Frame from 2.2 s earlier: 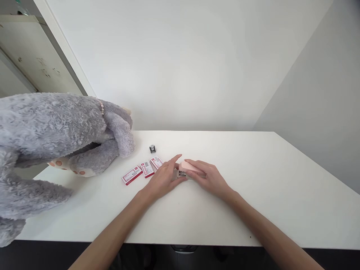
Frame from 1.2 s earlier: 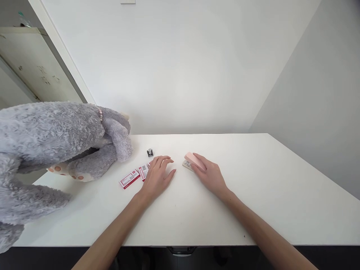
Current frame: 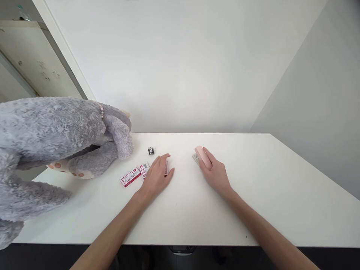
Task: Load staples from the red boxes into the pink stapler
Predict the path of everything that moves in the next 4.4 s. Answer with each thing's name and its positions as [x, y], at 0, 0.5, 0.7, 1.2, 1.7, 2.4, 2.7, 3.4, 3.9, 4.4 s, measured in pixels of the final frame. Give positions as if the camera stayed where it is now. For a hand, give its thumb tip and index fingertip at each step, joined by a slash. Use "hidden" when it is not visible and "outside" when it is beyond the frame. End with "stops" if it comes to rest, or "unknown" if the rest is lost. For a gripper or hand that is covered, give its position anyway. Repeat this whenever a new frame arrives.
pink stapler: [203, 158] [195, 165] [192, 167] [192, 169] stops
red and white staple box: [166, 168] [166, 168] [168, 169] [170, 170] [173, 173] [181, 179] [181, 177] [182, 180] stops
red and white staple box: [145, 170] [145, 170] [145, 170] [145, 170] [145, 170] [145, 170] [145, 170] [156, 168] [161, 167] [171, 170]
left hand: [171, 169]/[171, 157] [161, 164]/[164, 157] [166, 166]/[169, 161] [177, 172]/[172, 160] [178, 183]/[179, 166] [180, 189]/[186, 170] [181, 187]/[186, 168] [172, 166]/[169, 155] [164, 167]/[161, 158] [173, 169]/[173, 162]
right hand: [202, 161]/[204, 149] [197, 161]/[197, 155] [195, 162]/[194, 158] [194, 163]/[193, 161] stops

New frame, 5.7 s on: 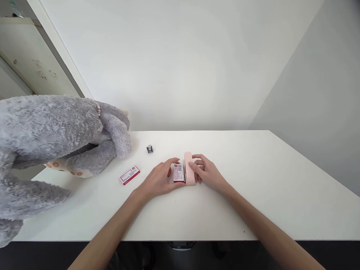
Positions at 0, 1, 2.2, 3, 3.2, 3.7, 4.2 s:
left hand: [184, 184]/[180, 163] [182, 182]/[181, 164] [160, 170]/[160, 163] [131, 187]/[126, 176] [137, 190]/[133, 176] [140, 183]/[131, 170] [140, 183]/[132, 170]
right hand: [190, 163]/[190, 160] [190, 163]/[189, 161] [197, 155]/[194, 160] [197, 157]/[194, 161] [197, 158]/[194, 161] [195, 158]/[193, 161] [193, 160]/[191, 162]

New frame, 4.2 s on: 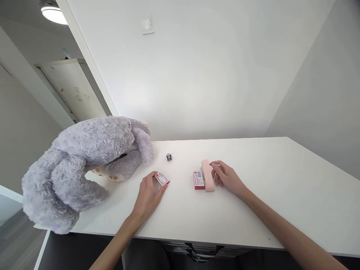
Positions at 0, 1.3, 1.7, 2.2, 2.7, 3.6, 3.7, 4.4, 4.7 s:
red and white staple box: [161, 178] [200, 173] stops
small black binder clip: [169, 157] [169, 157] [169, 157] [170, 156] [183, 160] [197, 165] stops
left hand: [165, 185]/[158, 174] [200, 183]/[193, 163] [184, 166]/[180, 157] [174, 161]/[171, 152] [181, 163]/[185, 156] [186, 172]/[197, 156] [186, 172]/[196, 156] [190, 171]/[195, 159] [189, 172]/[196, 160]

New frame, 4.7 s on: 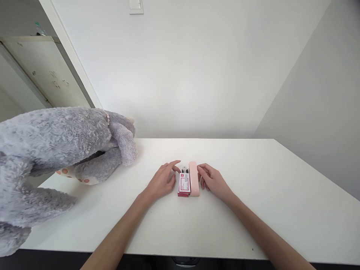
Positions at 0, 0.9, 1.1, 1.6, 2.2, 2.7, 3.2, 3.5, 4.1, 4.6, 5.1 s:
pink stapler: [194, 178] [194, 178] [194, 178] [194, 178] [194, 178] [198, 180] [215, 176] [229, 174] [255, 171] [269, 173] [270, 174]
red and white staple box: [184, 182] [184, 182] [184, 182] [186, 181] [188, 181] [195, 180] hidden hidden hidden hidden [261, 177]
small black binder clip: [184, 170] [184, 170] [184, 170] [185, 170] [185, 170] [191, 170] hidden hidden hidden [252, 167] [249, 167]
left hand: [174, 176]/[182, 163] [168, 171]/[171, 160] [165, 168]/[166, 160] [164, 167]/[165, 161] [158, 166]/[158, 161] [158, 166]/[159, 161] [159, 166]/[160, 161] [159, 166]/[160, 161] [159, 166]/[161, 162] [160, 167]/[162, 162] [163, 168]/[166, 166]
right hand: [198, 167]/[196, 172] [199, 167]/[196, 171] [201, 166]/[198, 168] [165, 181]/[162, 174] [176, 203]/[168, 191] [182, 197]/[172, 187] [187, 190]/[184, 182] [201, 185]/[197, 178] [226, 183]/[223, 178] [240, 183]/[235, 178] [212, 178]/[209, 167]

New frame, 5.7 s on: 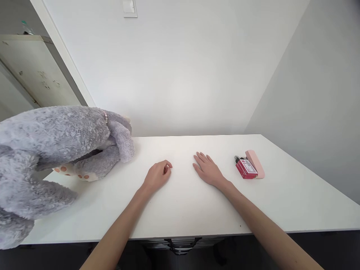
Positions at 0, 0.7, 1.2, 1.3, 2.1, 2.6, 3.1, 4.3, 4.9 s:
right hand: [194, 164]/[195, 156] [197, 165]/[194, 158] [197, 165]/[194, 158] [197, 165]/[194, 158] [197, 165]/[194, 158] [197, 165]/[194, 159] [197, 165]/[194, 158] [270, 143]/[261, 141] [261, 148]/[248, 150]

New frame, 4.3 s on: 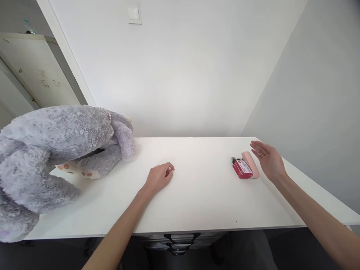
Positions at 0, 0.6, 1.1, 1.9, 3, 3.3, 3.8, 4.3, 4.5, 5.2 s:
pink stapler: [251, 164] [250, 164] [243, 163] [215, 163] [196, 165] stops
red and white staple box: [240, 176] [240, 176] [233, 175] [206, 177] [190, 180] stops
red and white staple box: [241, 173] [241, 173] [234, 172] [207, 175] [190, 177] [191, 175] [193, 172] stops
red and white staple box: [244, 167] [244, 166] [237, 166] [209, 167] [189, 169] [189, 169] [189, 169] [189, 169] [186, 167] [163, 160]
small black binder clip: [235, 160] [235, 159] [228, 159] [203, 159] [187, 160] stops
left hand: [169, 171]/[173, 173] [170, 171]/[173, 173] [170, 171]/[173, 172] [170, 171]/[173, 173] [172, 170]/[175, 169] [182, 170]/[179, 163] [187, 178]/[182, 162] [187, 178]/[181, 161] [185, 175]/[179, 158] [168, 164]/[158, 156]
right hand: [264, 145]/[256, 143] [256, 149]/[244, 151] [247, 149]/[236, 151] [217, 148]/[208, 151] [198, 152]/[192, 160] [198, 153]/[192, 158] [199, 154]/[192, 155] [200, 154]/[193, 154] stops

